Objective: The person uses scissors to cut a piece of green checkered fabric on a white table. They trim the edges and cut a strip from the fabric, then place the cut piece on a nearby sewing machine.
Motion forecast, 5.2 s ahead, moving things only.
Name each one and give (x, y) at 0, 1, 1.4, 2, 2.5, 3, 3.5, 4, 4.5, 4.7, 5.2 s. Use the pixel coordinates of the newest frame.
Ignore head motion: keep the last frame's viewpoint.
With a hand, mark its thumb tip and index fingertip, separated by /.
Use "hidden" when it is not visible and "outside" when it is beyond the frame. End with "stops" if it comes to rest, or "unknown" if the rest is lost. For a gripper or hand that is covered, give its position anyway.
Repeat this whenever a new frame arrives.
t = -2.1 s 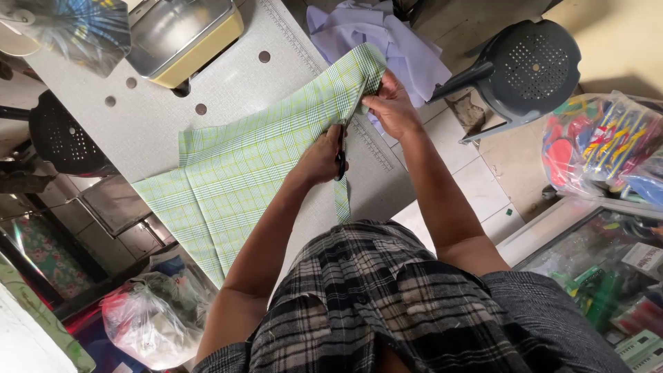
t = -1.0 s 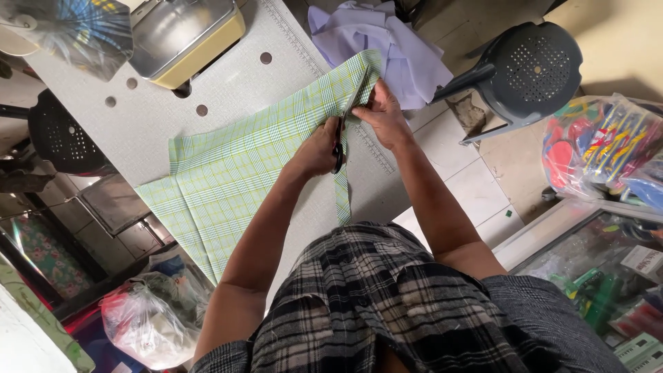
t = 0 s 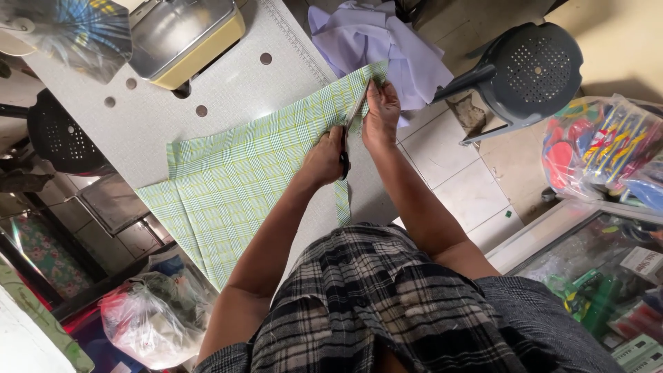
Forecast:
black and pink handled scissors: (346, 131) (330, 120) (325, 110) (314, 106) (305, 94) (306, 93) (239, 183) (243, 168) (253, 160) (265, 144) (275, 135)
large green checkered fabric: (238, 178) (229, 162) (219, 158) (211, 149) (207, 144) (207, 144) (226, 136) (221, 150) stops
green checkered fabric strip: (343, 197) (342, 169) (340, 160) (339, 152) (342, 147) (339, 136) (339, 136) (341, 183) (367, 186) (362, 180) outside
left hand: (349, 164)/(341, 139) (330, 151)/(334, 125) (325, 142)/(329, 117) (317, 129)/(318, 111) (314, 119)/(315, 100) (313, 114)/(314, 100) (247, 206)/(236, 182) (252, 198)/(238, 177) (268, 187)/(252, 172) (278, 172)/(262, 155) (289, 160)/(276, 146)
right hand: (369, 82)/(371, 79) (351, 76)/(356, 70) (340, 71)/(347, 71) (320, 53)/(329, 62) (337, 62)/(343, 67) (286, 184)/(266, 184) (288, 156)/(271, 152) (337, 245)/(317, 225) (352, 232)/(353, 219) (348, 196)/(344, 194) outside

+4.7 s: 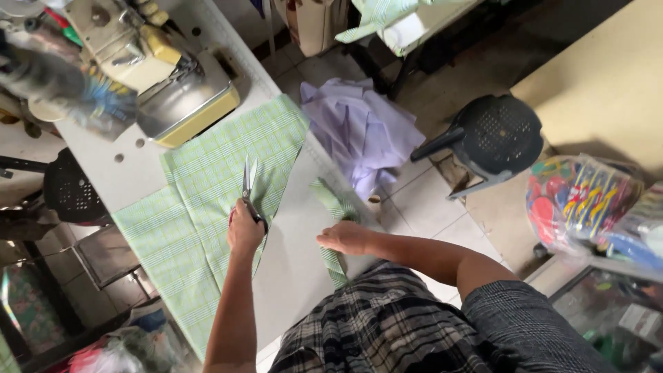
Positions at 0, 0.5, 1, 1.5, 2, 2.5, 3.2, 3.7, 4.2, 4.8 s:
black and pink handled scissors: (248, 197) (257, 188) (260, 181) (263, 179) (219, 259) (241, 239) (240, 257) (231, 265) (289, 335) (289, 318)
large green checkered fabric: (207, 202) (207, 202) (207, 202) (207, 202) (216, 215) (211, 214) (220, 211) (216, 223) (223, 244) (222, 254)
green checkered fabric strip: (334, 230) (368, 73) outside hidden hidden hidden hidden hidden hidden hidden
left hand: (258, 223)/(244, 207) (268, 211)/(257, 199) (273, 199)/(260, 189) (271, 200)/(263, 185) (223, 288)/(215, 264) (256, 264)/(238, 244) (261, 281)/(237, 261) (264, 288)/(240, 271) (304, 370)/(296, 343) (306, 351)/(295, 327)
right hand: (324, 246)/(320, 243) (368, 46)/(353, 48) outside (272, 256)/(259, 238) (286, 198)/(276, 177) (283, 266)/(273, 241) (300, 245)/(305, 220) (303, 264)/(309, 254) (299, 270)/(305, 258) (298, 272)/(302, 261)

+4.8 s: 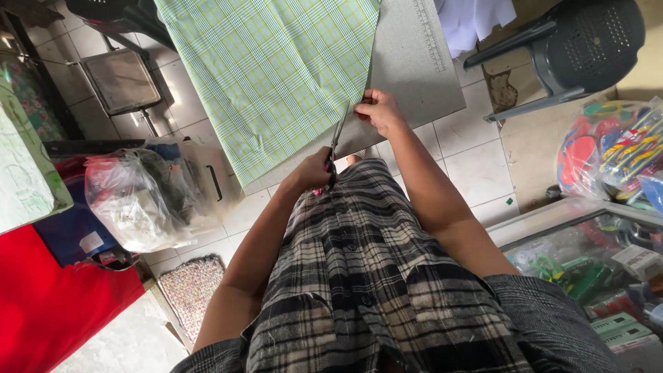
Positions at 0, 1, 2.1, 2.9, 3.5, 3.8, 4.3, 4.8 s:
black and pink handled scissors: (334, 148) (337, 140) (338, 131) (341, 123) (343, 114) (342, 108) (341, 99) (341, 92)
large green checkered fabric: (275, 62) (277, 63) (272, 55) (271, 51) (270, 43) (269, 41) (267, 39) (267, 35)
left hand: (346, 181)/(335, 162) (352, 175)/(338, 156) (344, 163)/(338, 147) (348, 155)/(341, 140) (347, 147)/(343, 130) (348, 144)/(344, 128) (348, 132)/(344, 115) (345, 124)/(342, 107)
right hand: (351, 107)/(358, 97) (355, 108)/(359, 94) (350, 117)/(355, 100) (352, 128)/(363, 97) (350, 132)/(351, 112) (350, 136)/(348, 115) (346, 139)/(350, 119) (349, 142)/(346, 121)

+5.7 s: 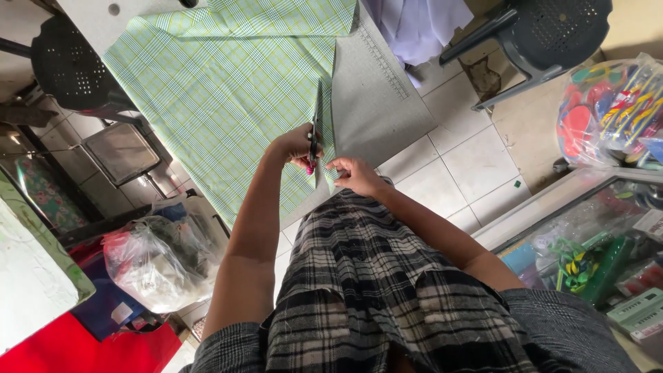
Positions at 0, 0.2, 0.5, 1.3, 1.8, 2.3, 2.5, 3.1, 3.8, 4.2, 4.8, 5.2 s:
black and pink handled scissors: (315, 126) (313, 119) (314, 117) (312, 135) (311, 182) (309, 182) (312, 173) (312, 162) (308, 154) (312, 147) (315, 139) (315, 141)
large green checkered fabric: (234, 97) (233, 96) (235, 95) (241, 93) (253, 113) (252, 121) (255, 120) (254, 117) (254, 106) stops
left hand: (324, 157)/(320, 140) (322, 149)/(319, 134) (322, 148)/(319, 132) (314, 167)/(316, 147) (314, 210)/(317, 189) (321, 212)/(316, 189) (326, 205)/(317, 183) (326, 192)/(318, 172) (316, 187)/(313, 166) (323, 179)/(317, 158) (322, 167)/(319, 149) (317, 177)/(318, 157)
right hand: (336, 184)/(328, 164) (336, 186)/(328, 167) (335, 187)/(326, 169) (338, 212)/(326, 202) (339, 186)/(335, 176) (318, 145)/(325, 138) (321, 147)/(324, 130) (322, 153)/(324, 137) (320, 118)/(324, 107) (321, 124)/(324, 104) (323, 125)/(326, 103) (331, 109)/(336, 92)

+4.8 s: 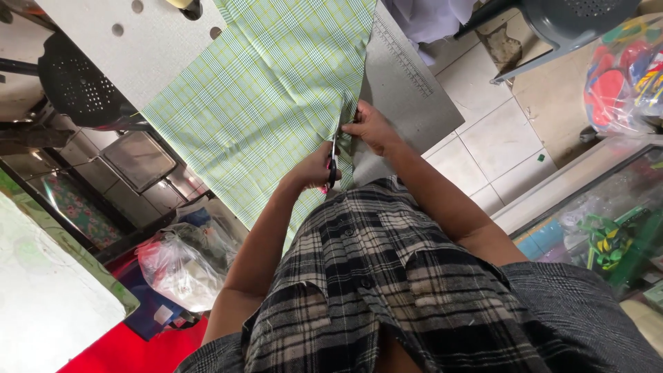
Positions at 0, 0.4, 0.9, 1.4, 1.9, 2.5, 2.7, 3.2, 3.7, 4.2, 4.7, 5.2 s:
black and pink handled scissors: (334, 148) (333, 150) (337, 138) (341, 126) (343, 111) (344, 100) (342, 100) (343, 89) (344, 78) (344, 72) (346, 71) (348, 69)
large green checkered fabric: (269, 116) (270, 116) (270, 115) (268, 114) (268, 112) (264, 105) (263, 104) (263, 103) (259, 99) (259, 98) stops
left hand: (344, 177)/(338, 157) (339, 187)/(338, 165) (347, 172)/(341, 151) (354, 160)/(343, 141) (353, 149)/(345, 130) (351, 136)/(345, 118) (348, 136)/(343, 119) (352, 126)/(347, 107) (348, 115)/(344, 96) (351, 109)/(345, 89) (351, 106)/(347, 87) (350, 105)/(349, 84)
right hand: (339, 132)/(341, 107) (348, 117)/(351, 97) (346, 116)/(348, 87) (345, 119)/(347, 94) (346, 123)/(349, 94) (346, 125)/(351, 94) (349, 125)/(353, 95) (348, 130)/(351, 98) (351, 135)/(357, 107) (349, 141)/(353, 110) (349, 143)/(355, 108) (351, 155)/(348, 123)

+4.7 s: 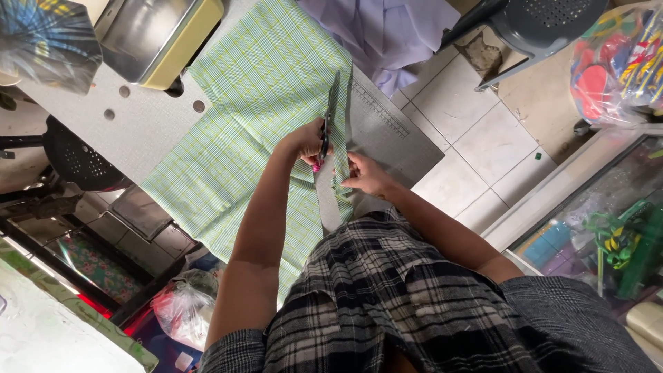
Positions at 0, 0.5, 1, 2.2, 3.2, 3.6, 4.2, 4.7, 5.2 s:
black and pink handled scissors: (326, 121) (328, 119) (310, 166) (326, 169) (328, 171) (330, 169) (332, 163) stops
large green checkered fabric: (249, 155) (249, 154) (253, 170) (263, 170) stops
left hand: (336, 154)/(330, 134) (335, 153)/(332, 131) (314, 199)/(311, 177) (333, 202)/(324, 179) (342, 206)/(326, 182) (338, 205)/(327, 181) (339, 204)/(329, 178) (340, 202)/(332, 176) (343, 202)/(335, 176)
right hand: (338, 187)/(341, 151) (342, 198)/(336, 167) (342, 233)/(336, 212) (344, 138)/(347, 119) (342, 143)/(345, 126) (344, 145)/(345, 125) (343, 149)/(344, 130) (355, 129)/(359, 108) (356, 129)/(357, 105)

